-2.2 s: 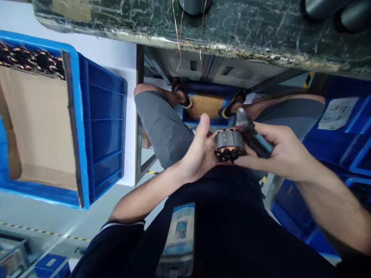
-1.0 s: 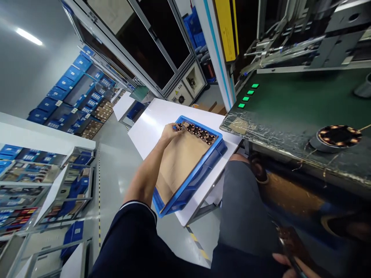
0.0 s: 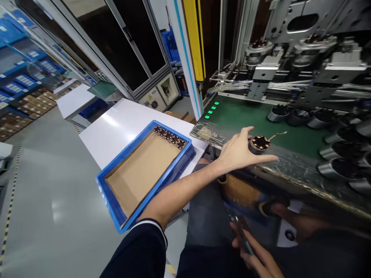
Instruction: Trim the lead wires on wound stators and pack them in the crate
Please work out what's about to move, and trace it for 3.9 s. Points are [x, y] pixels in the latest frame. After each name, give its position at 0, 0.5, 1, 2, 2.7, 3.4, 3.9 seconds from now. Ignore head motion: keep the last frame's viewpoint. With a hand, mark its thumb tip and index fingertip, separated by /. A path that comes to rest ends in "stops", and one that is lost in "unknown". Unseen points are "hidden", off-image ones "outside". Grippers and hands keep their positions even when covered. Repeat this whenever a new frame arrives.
copper-wound stator: [259, 144] [259, 201] [268, 235] [270, 223] [280, 247] [279, 244] [288, 254]
blue-handled wire cutters: [242, 234] [283, 249] [295, 264] [290, 222] outside outside [299, 270]
left hand: [278, 159]/[256, 127] [289, 222]/[276, 192] [303, 263]/[301, 229] [274, 238]/[257, 201] outside/[297, 266] outside/[284, 247] outside/[288, 250]
right hand: [241, 249]/[233, 229] [287, 257]/[276, 223] [290, 268]/[286, 227] [276, 244]/[277, 220] outside/[298, 253] outside/[292, 240] [325, 277]/[290, 233]

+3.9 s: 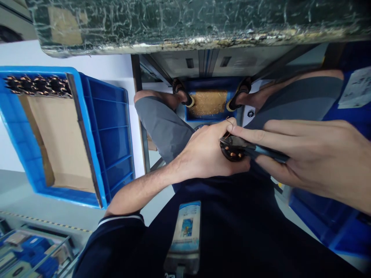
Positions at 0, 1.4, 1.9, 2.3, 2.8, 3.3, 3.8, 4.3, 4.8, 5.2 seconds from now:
copper-wound stator: [232, 148] outside [14, 110] [10, 109] [2, 101] [2, 101] hidden hidden hidden hidden
blue-handled wire cutters: [246, 147] hidden hidden hidden outside outside stops
left hand: [251, 163]/[232, 145] [25, 123]/[17, 126] [26, 103]/[20, 106] [23, 105]/[9, 104] [94, 45]/[66, 8] [82, 30]/[79, 6] outside outside outside [125, 11]/[134, 0]

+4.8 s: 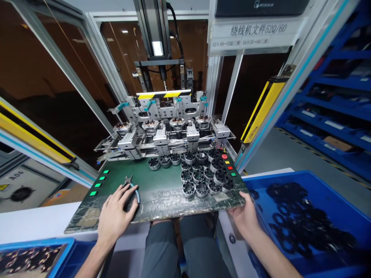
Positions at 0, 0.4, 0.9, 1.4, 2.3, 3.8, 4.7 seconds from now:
unwound stator core with black insert: [176, 159] [176, 159] [176, 159] [176, 159] [172, 172] hidden hidden
unwound stator core with black insert: [166, 161] [166, 161] [166, 161] [166, 161] [161, 176] hidden hidden
left hand: [135, 198]/[136, 188] [131, 208]/[137, 202] [132, 216]/[140, 208] [133, 216]/[139, 209] [133, 218]/[139, 211] [135, 217]/[140, 209] [136, 215]/[141, 208]
right hand: [238, 192]/[237, 190] [238, 192]/[236, 191] [240, 192]/[235, 189] [231, 208]/[225, 208] [160, 182]/[163, 179] [151, 173]/[155, 163] [206, 184]/[207, 181]

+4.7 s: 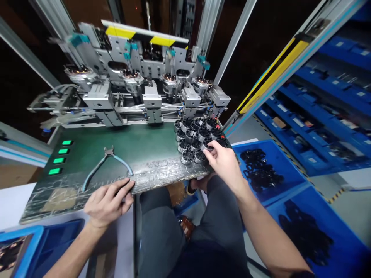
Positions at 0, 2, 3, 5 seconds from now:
left hand: [127, 188]/[133, 180] [148, 195]/[149, 186] stops
right hand: [205, 151]/[205, 148] [228, 159]/[227, 157] [230, 156]/[226, 154] unknown

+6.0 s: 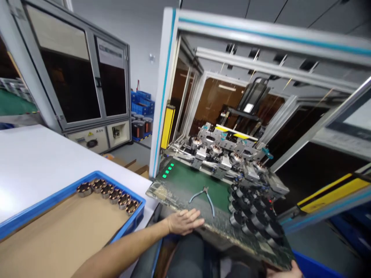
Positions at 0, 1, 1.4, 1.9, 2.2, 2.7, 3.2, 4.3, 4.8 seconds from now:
left hand: [195, 229]/[202, 221] [192, 229]/[204, 225] [192, 228]/[203, 223] [194, 229]/[201, 222] [196, 227]/[203, 221] [179, 187]/[170, 191] [177, 196]/[176, 196] [177, 198]/[179, 199] [178, 199]/[180, 200]
right hand: [290, 245]/[286, 247] [297, 270]/[290, 258] [300, 264]/[288, 248] [294, 264]/[284, 250] [291, 261]/[282, 250] [286, 257]/[283, 253] [285, 258]/[284, 252] [287, 256]/[282, 251] [289, 258]/[284, 251]

